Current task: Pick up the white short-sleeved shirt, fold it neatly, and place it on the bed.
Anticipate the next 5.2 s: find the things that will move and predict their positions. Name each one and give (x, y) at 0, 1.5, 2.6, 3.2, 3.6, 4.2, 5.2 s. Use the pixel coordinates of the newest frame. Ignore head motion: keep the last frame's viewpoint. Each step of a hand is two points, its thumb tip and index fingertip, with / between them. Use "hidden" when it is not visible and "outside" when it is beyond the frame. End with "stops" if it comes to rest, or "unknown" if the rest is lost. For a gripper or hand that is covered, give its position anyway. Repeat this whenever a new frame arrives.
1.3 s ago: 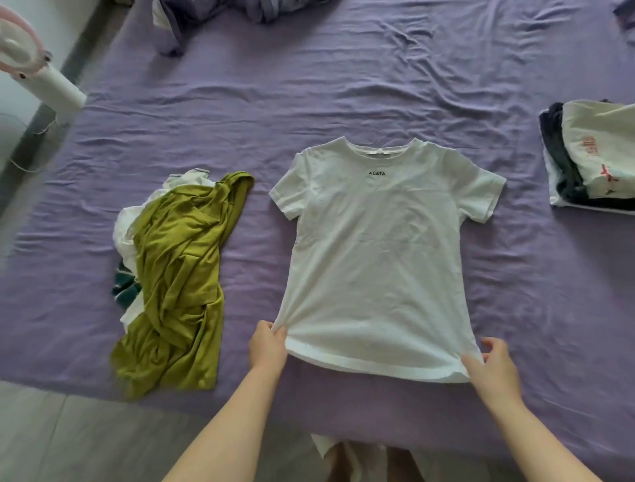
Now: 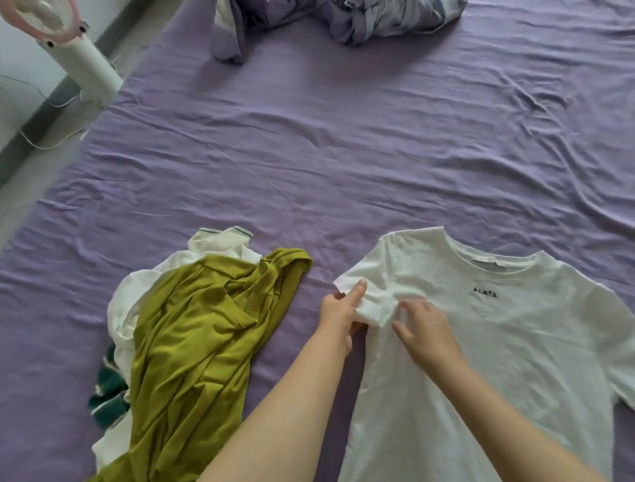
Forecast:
white short-sleeved shirt: (488, 383) (470, 343) (479, 412) (491, 418) (471, 407) (492, 395) (487, 432)
left hand: (368, 286)/(368, 290) (333, 252)/(336, 252) (415, 292)/(409, 270) (463, 331)/(453, 298) (632, 381)/(618, 376) (569, 343)/(577, 356) (363, 463)/(349, 430)
right hand: (395, 321)/(399, 300) (365, 283)/(371, 257) (445, 352)/(456, 329) (539, 390)/(532, 361) outside (583, 364)/(614, 308) outside

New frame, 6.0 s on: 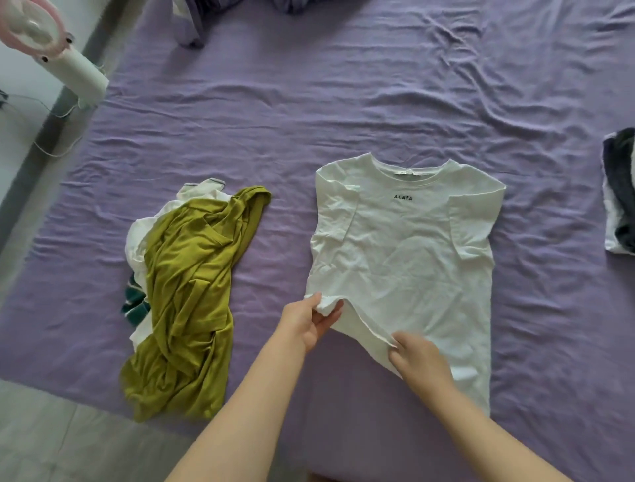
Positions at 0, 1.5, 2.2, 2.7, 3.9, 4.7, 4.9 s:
white short-sleeved shirt: (407, 278) (405, 226) (395, 214) (399, 222) (401, 215) (441, 225) (446, 224)
left hand: (322, 297)/(329, 300) (340, 164)/(330, 160) (444, 163)/(461, 173) (353, 222)/(342, 201) (355, 226)/(359, 223) (477, 252)/(472, 234) (419, 234)/(406, 221)
right hand: (391, 347)/(392, 346) (435, 166)/(437, 161) (491, 180)/(492, 191) (450, 205)/(456, 185) (370, 173)/(368, 164) (491, 197)/(499, 199) (472, 216)/(488, 223)

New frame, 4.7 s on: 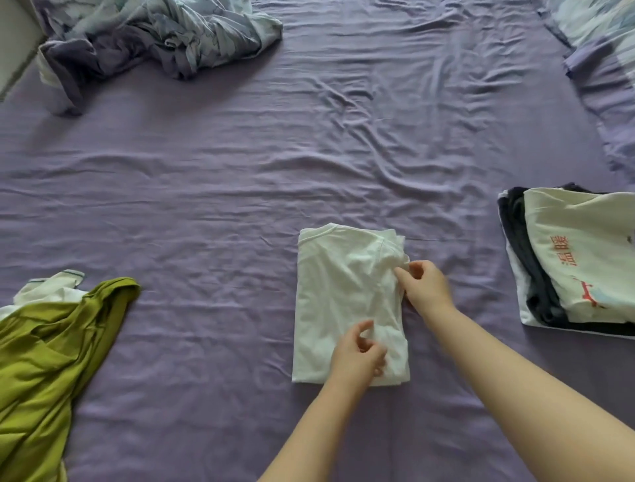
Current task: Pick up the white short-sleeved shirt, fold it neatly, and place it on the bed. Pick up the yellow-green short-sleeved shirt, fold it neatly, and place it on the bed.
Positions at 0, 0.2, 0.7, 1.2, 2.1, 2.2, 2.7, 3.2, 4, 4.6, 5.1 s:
white short-sleeved shirt: (349, 303) (351, 304) (408, 344) (600, 304) (577, 252) (589, 251) (583, 239) stops
yellow-green short-sleeved shirt: (48, 373) (48, 373) (48, 373) (48, 373) (48, 373) (48, 373) (48, 373) (48, 373) (48, 373) (48, 373) (34, 408)
left hand: (381, 346)/(376, 320) (316, 325)/(302, 307) (373, 302)/(382, 312) (563, 265)/(576, 260) (575, 303)/(556, 270) (583, 318)/(561, 288) outside/(474, 452) unknown
right hand: (394, 270)/(405, 269) (376, 294)/(398, 298) (446, 329)/(443, 307) outside outside outside (583, 465)/(553, 398) outside outside outside (22, 359)/(33, 352)

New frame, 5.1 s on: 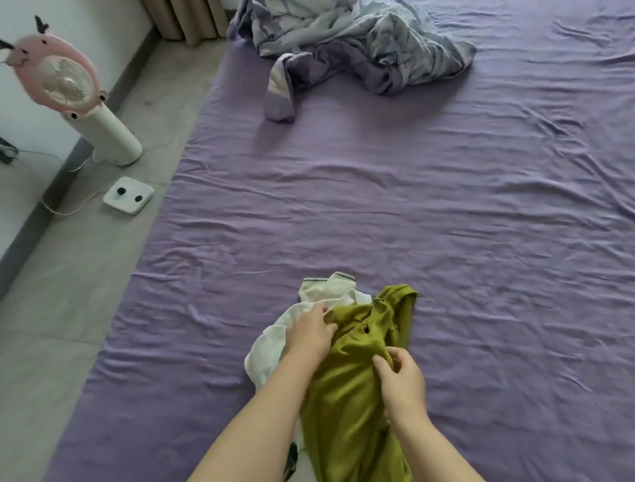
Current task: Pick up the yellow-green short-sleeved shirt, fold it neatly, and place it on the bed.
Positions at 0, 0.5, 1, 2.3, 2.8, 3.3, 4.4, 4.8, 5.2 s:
yellow-green short-sleeved shirt: (352, 398) (441, 441) hidden hidden hidden hidden hidden hidden hidden
left hand: (332, 320)/(329, 309) (387, 259)/(373, 249) unknown
right hand: (375, 356)/(378, 350) (568, 327)/(572, 306) outside unknown

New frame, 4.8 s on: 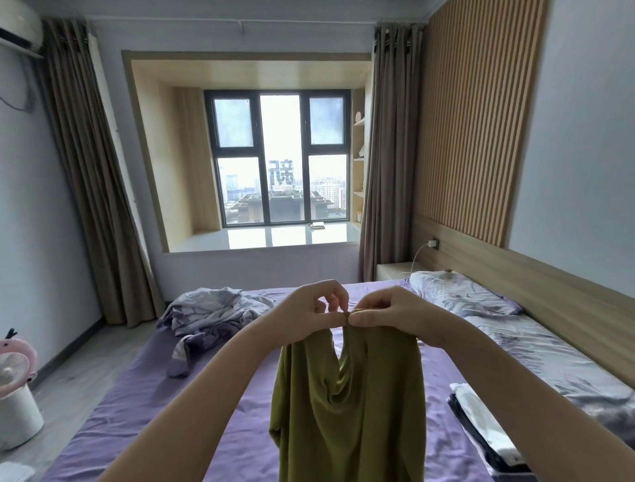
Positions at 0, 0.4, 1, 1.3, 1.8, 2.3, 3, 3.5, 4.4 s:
yellow-green short-sleeved shirt: (352, 432) (354, 430) (367, 419) (402, 445) outside outside outside outside outside
left hand: (349, 314)/(349, 309) (300, 333)/(302, 302) (265, 299)/(271, 299) (286, 347)/(287, 351) (303, 432)/(302, 441) outside (300, 434)/(302, 433) (381, 443)/(384, 441) (416, 442)/(412, 425)
right hand: (344, 310)/(345, 315) (386, 317)/(379, 306) (440, 292)/(426, 291) (441, 334)/(435, 334) (428, 398)/(430, 404) outside (384, 415)/(382, 414) (420, 477)/(426, 465) outside/(475, 465)

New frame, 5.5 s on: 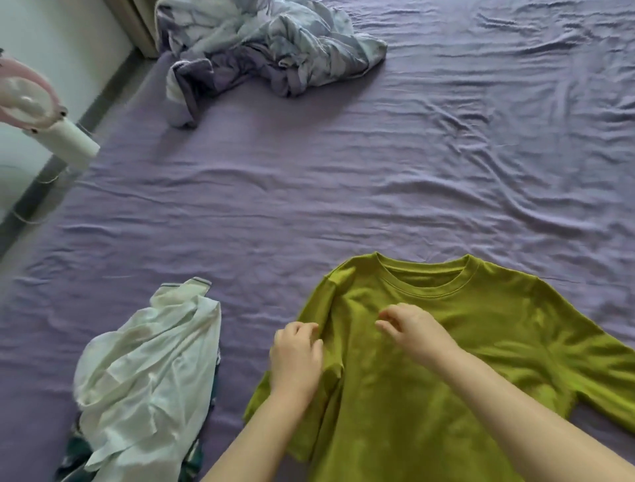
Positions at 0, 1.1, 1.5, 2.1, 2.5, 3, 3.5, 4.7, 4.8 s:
yellow-green short-sleeved shirt: (437, 422) (394, 373) (429, 418) (430, 446) outside outside outside (451, 460) (457, 451)
left hand: (319, 333)/(314, 316) (242, 316)/(235, 316) (288, 381)/(279, 378) outside outside outside outside (594, 472)/(575, 454) (596, 448)/(575, 427)
right hand: (374, 320)/(376, 316) (317, 268)/(312, 251) outside/(380, 443) outside outside outside outside outside outside

